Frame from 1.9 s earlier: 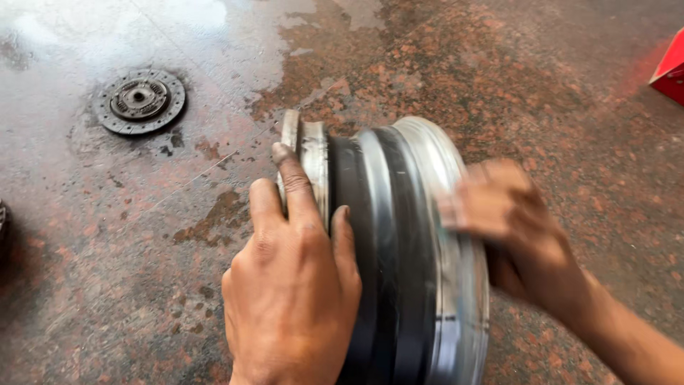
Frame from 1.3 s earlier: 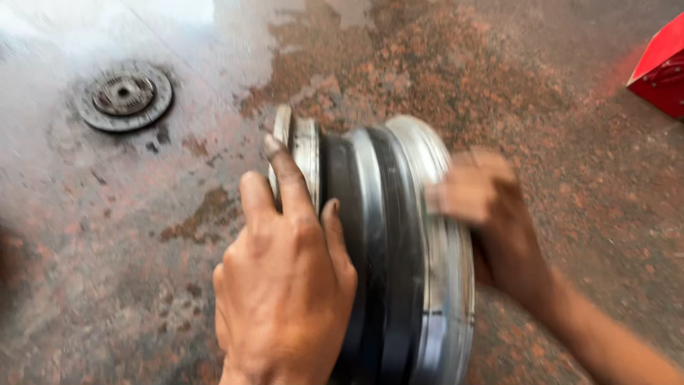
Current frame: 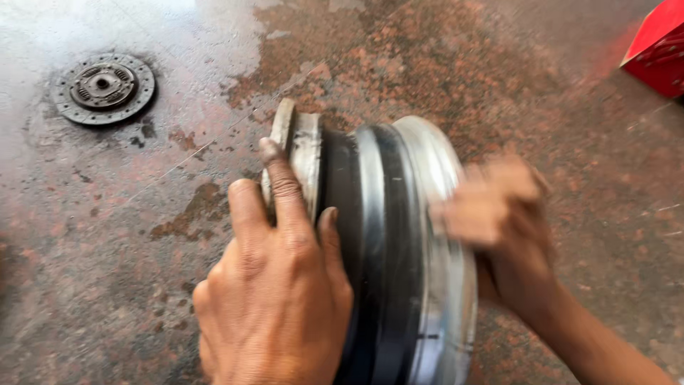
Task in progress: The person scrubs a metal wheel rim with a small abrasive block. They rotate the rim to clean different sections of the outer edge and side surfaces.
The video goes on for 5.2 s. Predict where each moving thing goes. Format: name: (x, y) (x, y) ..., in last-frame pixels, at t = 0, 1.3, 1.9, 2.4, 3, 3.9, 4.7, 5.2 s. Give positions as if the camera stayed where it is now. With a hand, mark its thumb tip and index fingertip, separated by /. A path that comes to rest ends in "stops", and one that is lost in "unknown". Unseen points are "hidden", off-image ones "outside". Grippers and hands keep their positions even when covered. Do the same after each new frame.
metal wheel rim: (369, 262) (376, 277) (374, 288) (373, 249) (373, 256) (379, 260) (382, 258) (375, 258)
small dark abrasive pad: hidden (464, 258) (454, 250) (447, 170) (429, 146) (444, 188) (441, 199) (434, 145)
left hand: (333, 216)/(264, 134) (338, 205)/(272, 136) (333, 214)/(264, 146) (339, 152)/(278, 89) (331, 170)/(268, 111) (332, 172)/(276, 109) (336, 188)/(268, 126) (334, 167)/(278, 125)
right hand: (426, 221)/(433, 211) (443, 236)/(449, 236) (425, 140)/(431, 137) (456, 203)/(454, 193) (438, 170)/(436, 163) (429, 178)/(443, 172) (432, 197)/(442, 190) (434, 180)/(441, 163)

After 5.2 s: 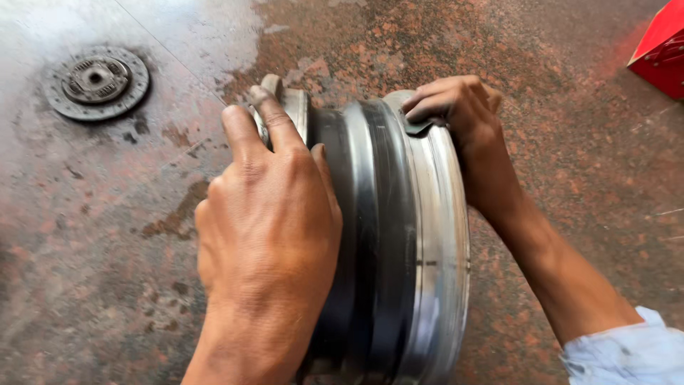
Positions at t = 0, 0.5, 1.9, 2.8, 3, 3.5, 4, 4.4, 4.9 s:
metal wheel rim: (361, 241) (378, 242) (372, 240) (368, 224) (367, 222) (369, 206) (369, 213) (370, 218) (391, 246)
small dark abrasive pad: (419, 125) (470, 158) (437, 224) hidden hidden hidden (454, 225) (432, 164) (408, 97)
left hand: (316, 149)/(257, 106) (296, 182)/(246, 95) (306, 179)/(255, 109) (304, 107)/(260, 63) (304, 121)/(255, 62) (296, 92)/(276, 78) (308, 107)/(268, 62) (307, 124)/(257, 69) (327, 164)/(265, 102)
right hand: (420, 162)/(426, 143) (500, 146)/(474, 135) (417, 299)/(444, 210) (401, 202)/(438, 137) (401, 269)/(447, 190) (401, 185)/(445, 117) (400, 298)/(462, 205) (400, 274)/(456, 185) (378, 151)/(418, 90)

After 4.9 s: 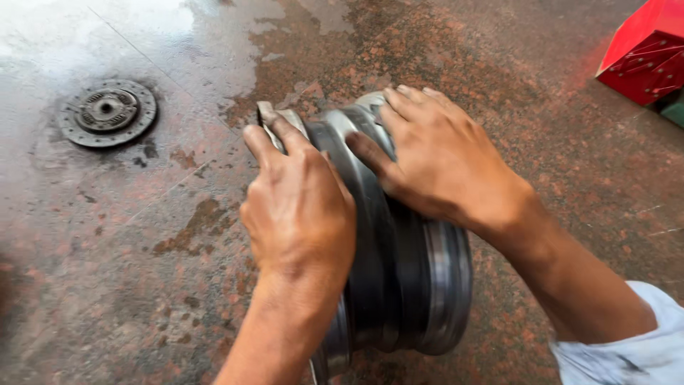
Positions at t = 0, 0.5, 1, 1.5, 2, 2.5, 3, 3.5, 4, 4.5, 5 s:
metal wheel rim: (372, 230) (377, 232) (375, 231) (380, 226) (371, 204) (371, 210) (376, 192) (379, 230) (365, 242) (365, 241) (369, 237)
small dark abrasive pad: (378, 109) (390, 101) (421, 124) (462, 189) (453, 252) (462, 200) (485, 165) (440, 127) (424, 141) (453, 213) (425, 137)
left hand: (316, 165)/(265, 117) (322, 167)/(263, 114) (323, 171)/(272, 118) (338, 188)/(267, 116) (318, 117)/(296, 101) (309, 120)/(272, 76) (345, 175)/(286, 129) (332, 195)/(261, 130) (314, 189)/(237, 124) (322, 192)/(247, 127) (341, 215)/(255, 154)
right hand: (356, 151)/(388, 104) (379, 97)/(394, 96) (428, 134)/(432, 102) (440, 191)/(465, 168) (425, 241)/(437, 229) (433, 197)/(439, 184) (463, 168)/(466, 150) (432, 120)/(418, 109) (415, 150)/(407, 137) (433, 190)/(465, 173) (424, 146)/(452, 143)

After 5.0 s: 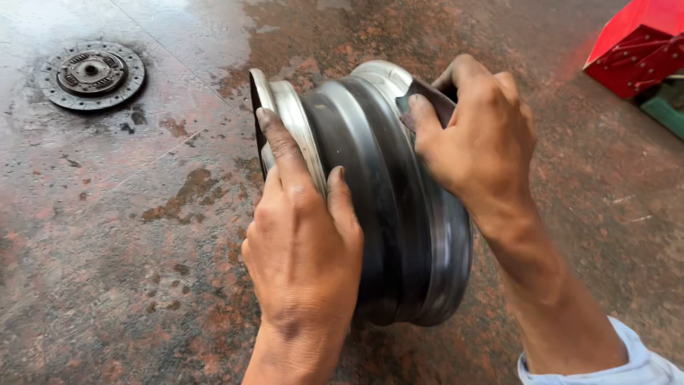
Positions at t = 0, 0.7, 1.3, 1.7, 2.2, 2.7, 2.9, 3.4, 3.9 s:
metal wheel rim: (369, 198) (389, 253) (419, 239) (427, 249) (427, 253) (430, 252) (433, 256) (433, 257) (431, 252)
small dark abrasive pad: (427, 104) (470, 179) (536, 197) (548, 224) (555, 211) (515, 187) (542, 204) (538, 195) (560, 219)
left hand: (341, 176)/(257, 107) (369, 149)/(349, 83) (446, 196)/(415, 112) (451, 252)/(435, 129) (437, 250)/(412, 140) (446, 244)/(431, 136) (439, 247)/(416, 140) (440, 247)/(426, 140) (444, 245)/(422, 138)
right hand: (426, 113)/(454, 111) (456, 183)/(484, 174) (510, 200)/(538, 189) (511, 209)/(535, 205) (522, 217)/(549, 214) (505, 206)/(528, 201) (522, 217)/(549, 213) (521, 211)/(545, 193) (524, 208)/(552, 208)

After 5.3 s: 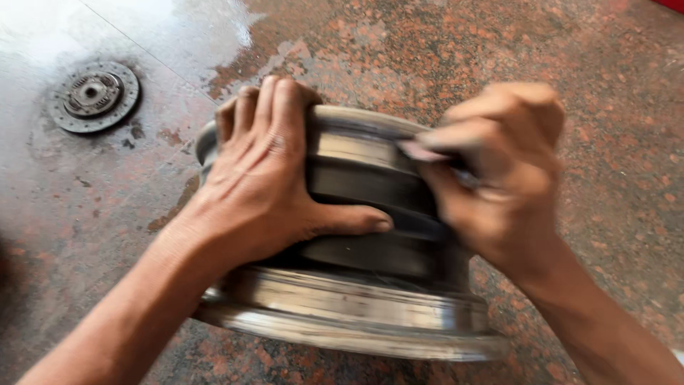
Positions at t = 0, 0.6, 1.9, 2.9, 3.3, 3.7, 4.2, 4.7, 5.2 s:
metal wheel rim: (347, 235) (352, 237) (326, 235) (316, 207) (327, 212) (310, 179) (341, 256) (354, 248) (363, 248)
small dark abrasive pad: (433, 155) (506, 171) (488, 232) (419, 145) (462, 183) (474, 211) (495, 193) (393, 145) (467, 156)
left hand: (377, 232)/(310, 107) (366, 226)/(304, 108) (362, 251)/(354, 88) (367, 215)/(356, 68) (346, 215)/(331, 68) (273, 146)/(249, 29) (348, 250)/(296, 130) (382, 238)/(322, 125) (387, 238)/(324, 122)
right hand: (429, 157)/(451, 154) (457, 159)/(482, 155) (457, 221)/(481, 212) (407, 144)/(423, 134) (438, 182)/(457, 177) (458, 208)/(465, 207) (457, 184)/(473, 174) (396, 161)/(409, 151) (447, 168)/(459, 150)

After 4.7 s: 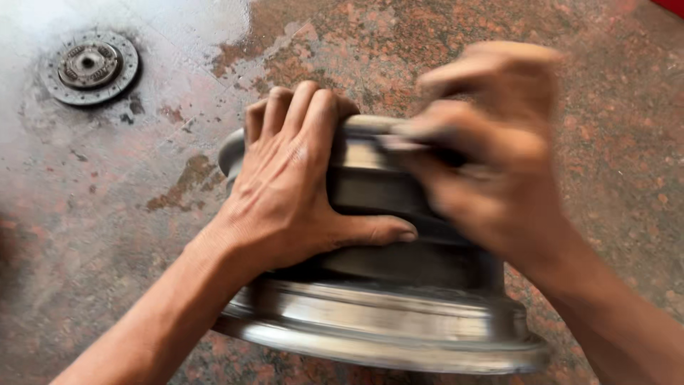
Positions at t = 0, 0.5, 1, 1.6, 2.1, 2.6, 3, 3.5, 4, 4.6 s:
metal wheel rim: (374, 248) (384, 249) (387, 258) (381, 262) (381, 254) (395, 248) (393, 252) (368, 247) (375, 249) (383, 244)
small dark abrasive pad: (419, 148) (494, 162) (515, 158) (526, 181) (467, 161) (453, 153) (449, 155) (531, 190) (471, 165) (556, 200)
left hand: (402, 239)/(347, 124) (408, 240)/(351, 122) (403, 246)/(347, 131) (393, 250)/(339, 135) (394, 246)/(336, 142) (423, 233)/(367, 134) (410, 240)/(349, 137) (331, 206)/(284, 121) (431, 256)/(391, 125) (432, 244)/(396, 124)
right hand: (420, 164)/(436, 155) (472, 173)/(487, 156) (479, 167)/(496, 155) (482, 176)/(516, 169) (444, 178)/(473, 171) (440, 161)/(467, 150) (426, 164)/(456, 149) (507, 189)/(533, 181) (460, 178)/(501, 169) (503, 184)/(537, 174)

